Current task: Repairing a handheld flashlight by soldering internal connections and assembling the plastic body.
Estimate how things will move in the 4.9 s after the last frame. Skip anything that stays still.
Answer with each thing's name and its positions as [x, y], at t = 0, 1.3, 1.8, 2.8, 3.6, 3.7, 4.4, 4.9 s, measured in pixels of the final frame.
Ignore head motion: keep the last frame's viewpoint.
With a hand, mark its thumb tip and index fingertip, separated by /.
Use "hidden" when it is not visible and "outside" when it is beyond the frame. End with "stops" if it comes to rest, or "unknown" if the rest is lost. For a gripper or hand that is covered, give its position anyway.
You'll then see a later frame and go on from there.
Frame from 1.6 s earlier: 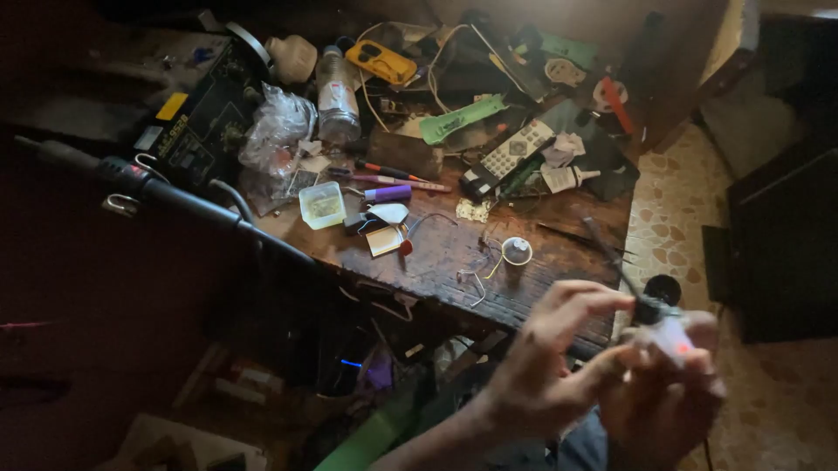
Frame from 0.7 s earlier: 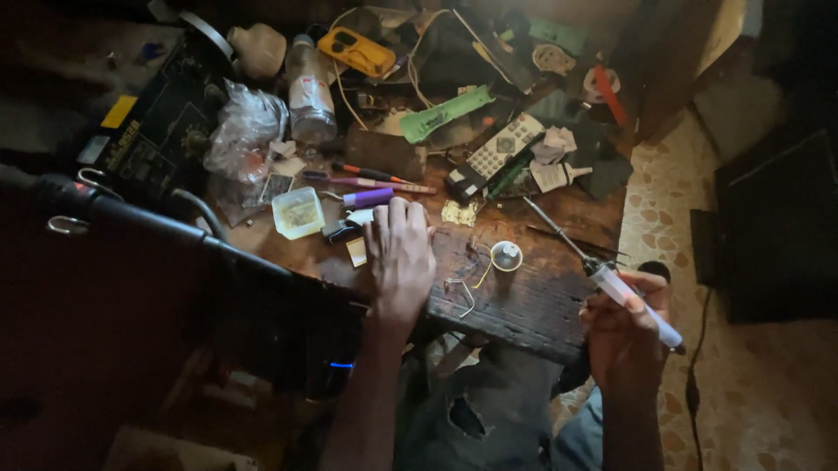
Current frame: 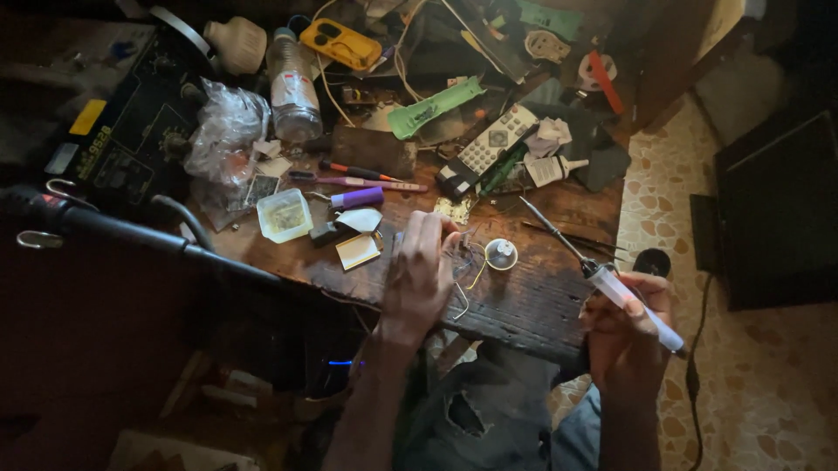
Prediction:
soldering iron with translucent white handle: [610, 284] [630, 290] [645, 290] [629, 291] [565, 261] [562, 261] [554, 261] [554, 263]
round flashlight LED reflector with attached wires: [500, 254] [504, 247] [508, 250] [465, 278] stops
left hand: [448, 241]/[454, 236] [525, 279]/[525, 272] [511, 282]/[511, 279] [442, 238]/[433, 243] stops
right hand: [630, 302]/[622, 281] [646, 303]/[642, 286] [656, 297]/[658, 288] [640, 296]/[642, 286] [568, 257]/[571, 249] [565, 257]/[568, 249] [557, 264]/[561, 249] [561, 268]/[563, 251]

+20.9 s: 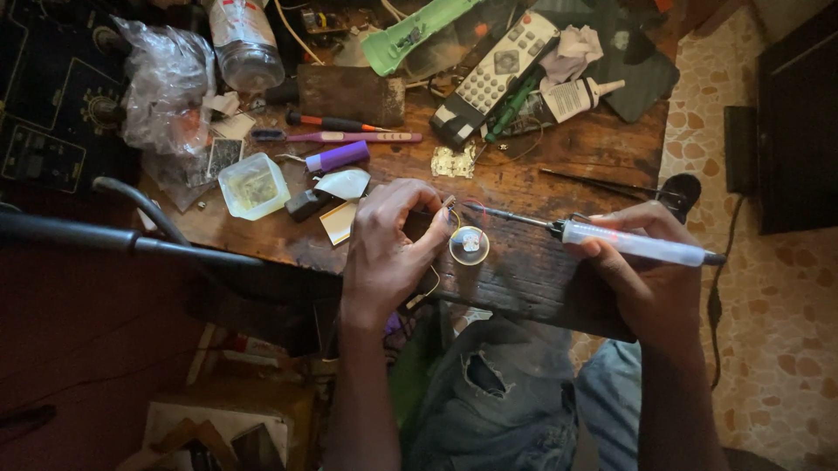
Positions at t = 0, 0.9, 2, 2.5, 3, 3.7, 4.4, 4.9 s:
right hand: [587, 242]/[600, 228] [590, 241]/[602, 227] [591, 242]/[605, 225] [591, 240]/[602, 226] [596, 236]/[607, 224] [603, 239]/[610, 226] stops

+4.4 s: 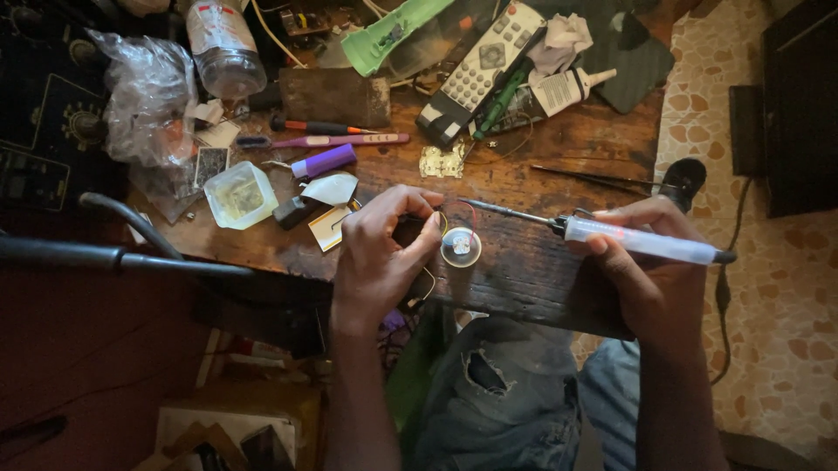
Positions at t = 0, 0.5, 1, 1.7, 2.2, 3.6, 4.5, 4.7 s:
soldering iron with translucent white handle: [594, 233] [595, 232] [595, 233] [596, 233] [580, 235] stops
right hand: [594, 236]/[604, 227] [595, 236]/[604, 225] [595, 236]/[606, 226] [596, 235]/[605, 224] [574, 239]/[583, 224] stops

